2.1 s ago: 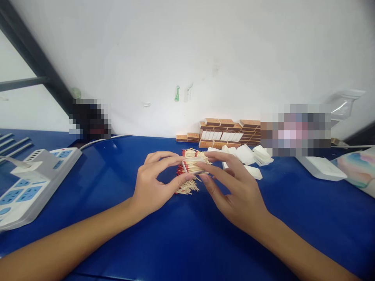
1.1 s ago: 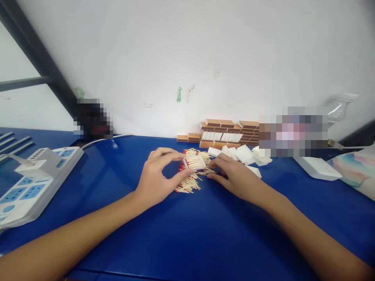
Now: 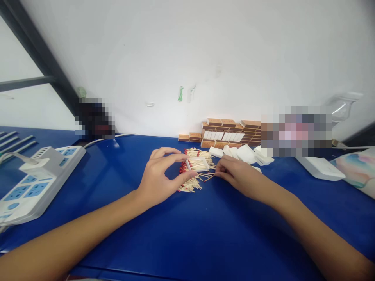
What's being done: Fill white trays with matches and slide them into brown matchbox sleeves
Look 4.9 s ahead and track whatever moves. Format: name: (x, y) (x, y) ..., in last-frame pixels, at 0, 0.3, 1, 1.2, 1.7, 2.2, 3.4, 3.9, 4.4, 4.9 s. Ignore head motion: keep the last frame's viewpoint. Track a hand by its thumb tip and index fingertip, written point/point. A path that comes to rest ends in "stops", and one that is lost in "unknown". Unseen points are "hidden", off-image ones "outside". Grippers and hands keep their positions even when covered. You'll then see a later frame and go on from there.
white matchbox tray: (197, 164) (198, 165) (198, 165) (198, 166) (198, 171) (199, 167) (196, 161) (196, 163) (197, 168) (201, 174)
pinch of red-tipped matches: (208, 174) (205, 175) (203, 177) (203, 177) (207, 168) (200, 167) hidden hidden hidden hidden
pinch of red-tipped matches: hidden hidden hidden hidden hidden hidden hidden (210, 170) (215, 157) (202, 171)
left hand: (196, 173)/(190, 158) (195, 173)/(190, 160) (196, 174)/(191, 160) (195, 174)/(190, 161) (198, 179)/(193, 164) (197, 175)/(191, 162) (194, 169)/(188, 159) (195, 171)/(189, 160) (197, 177)/(190, 163) (200, 182)/(196, 167)
right hand: (217, 171)/(220, 175) (211, 173)/(214, 176) (208, 176)/(211, 179) (208, 176)/(211, 180) (215, 168)/(218, 171) (220, 161)/(213, 152) (210, 168)/(213, 168) (213, 170)/(217, 173) (218, 159)/(221, 165) (207, 173)/(207, 176)

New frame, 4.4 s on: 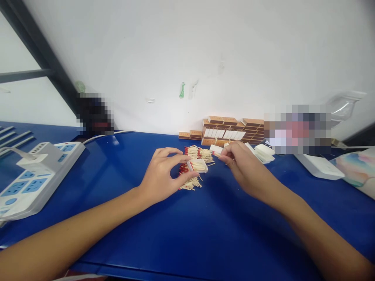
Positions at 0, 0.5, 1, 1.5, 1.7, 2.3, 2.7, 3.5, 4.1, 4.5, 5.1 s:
white matchbox tray: (198, 165) (202, 171) (202, 168) (197, 160) (198, 163) (198, 163) (198, 164) (199, 166) (202, 172) (203, 172) (200, 166)
pinch of red-tipped matches: (217, 155) (203, 169) hidden hidden hidden hidden hidden hidden hidden hidden hidden
pinch of red-tipped matches: hidden hidden hidden hidden hidden (213, 166) (213, 167) (214, 160) (203, 169) hidden hidden
left hand: (198, 175)/(192, 160) (201, 179)/(198, 164) (201, 176)/(195, 162) (196, 168)/(191, 156) (197, 171)/(192, 158) (195, 171)/(191, 158) (196, 172)/(191, 159) (198, 174)/(193, 161) (201, 180)/(198, 164) (202, 180)/(198, 164) (200, 174)/(194, 161)
right hand: (220, 157)/(222, 163) (208, 171)/(208, 174) (212, 168)/(206, 167) (217, 163)/(213, 162) (214, 166)/(211, 163) (216, 166)/(218, 169) (218, 165)/(219, 167) (221, 157)/(221, 161) (210, 169)/(207, 170) (210, 167)/(206, 168) (209, 170)/(202, 169)

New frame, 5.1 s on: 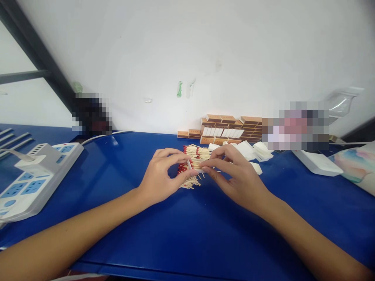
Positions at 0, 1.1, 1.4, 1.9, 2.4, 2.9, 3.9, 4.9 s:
brown matchbox sleeve: hidden hidden hidden (266, 122) (229, 145) (215, 155) (210, 162) (180, 131)
left hand: (198, 172)/(192, 160) (197, 173)/(192, 159) (195, 172)/(191, 158) (196, 174)/(190, 158) (193, 168)/(188, 154) (194, 168)/(189, 154) (198, 176)/(192, 159) (180, 135)/(180, 134)
right hand: (207, 168)/(199, 167) (208, 169)/(197, 163) (237, 142)/(232, 140) (260, 117)/(264, 124) (243, 140)/(238, 146) (221, 149)/(221, 143) (213, 160)/(201, 154) (218, 157)/(210, 158)

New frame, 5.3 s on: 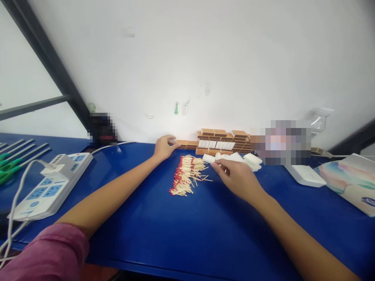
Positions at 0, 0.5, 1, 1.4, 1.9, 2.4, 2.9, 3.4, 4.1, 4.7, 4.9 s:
brown matchbox sleeve: (256, 139) (253, 137) (257, 131) (216, 177) (211, 176) stops
white matchbox tray: (241, 177) (241, 177) (241, 177) (241, 177) (239, 177) (189, 185) (181, 173) (182, 174) (184, 178) (188, 183) (186, 179)
left hand: (180, 144)/(176, 139) (179, 165)/(180, 158) (179, 166)/(182, 164) (185, 174)/(189, 170) (190, 178)/(191, 176) (191, 197)/(192, 183) (180, 180)/(181, 166) (179, 181)/(179, 167) (182, 185)/(181, 171) (186, 189)/(185, 175) (184, 187)/(183, 173)
right hand: (213, 164)/(214, 169) (252, 140)/(259, 142) (259, 137)/(264, 136) (228, 191)/(232, 185) (240, 178)/(245, 185) (194, 191)/(195, 197) (211, 173)/(210, 174) (205, 180)/(203, 175) (208, 173)/(209, 176) (205, 174)/(203, 175) (202, 177)/(204, 177)

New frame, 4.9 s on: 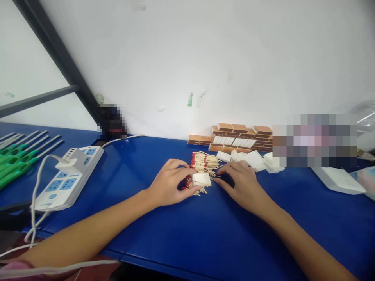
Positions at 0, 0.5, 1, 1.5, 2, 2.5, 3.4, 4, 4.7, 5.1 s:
white matchbox tray: (201, 180) (202, 181) (203, 181) (193, 166) (197, 172) (200, 181) (204, 191) (204, 185) stops
pinch of red-tipped matches: (213, 178) (222, 169) (203, 183) hidden hidden hidden hidden hidden hidden hidden
pinch of red-tipped matches: hidden hidden hidden hidden (212, 177) (226, 171) (207, 185) (206, 187) hidden hidden
left hand: (200, 188)/(199, 173) (202, 189)/(199, 173) (202, 190)/(199, 175) (193, 172)/(188, 163) (197, 179)/(192, 167) (200, 187)/(196, 174) (204, 198)/(203, 181) (203, 192)/(200, 177) (203, 191)/(199, 177) (204, 193)/(199, 178)
right hand: (217, 177)/(219, 176) (228, 170)/(229, 172) (220, 175)/(219, 177) (209, 177)/(214, 181) (216, 177)/(220, 183) (231, 173)/(234, 179) (214, 186)/(215, 188) (218, 184)/(218, 182) (217, 187)/(211, 187) (213, 190)/(209, 191)

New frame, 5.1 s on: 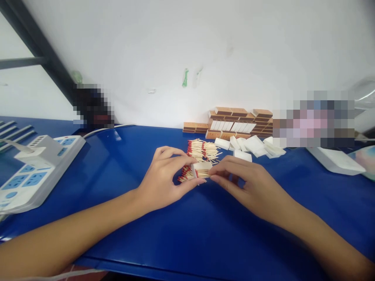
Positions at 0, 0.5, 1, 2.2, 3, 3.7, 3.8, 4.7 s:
pinch of red-tipped matches: hidden hidden (210, 160) (215, 166) (205, 174) hidden hidden hidden
right hand: (214, 177)/(209, 179) (223, 163)/(219, 164) (215, 161)/(212, 159) (223, 164)/(225, 169) (214, 172)/(210, 173) (216, 174)/(211, 176) (218, 172)/(213, 173) (216, 173)/(209, 176)

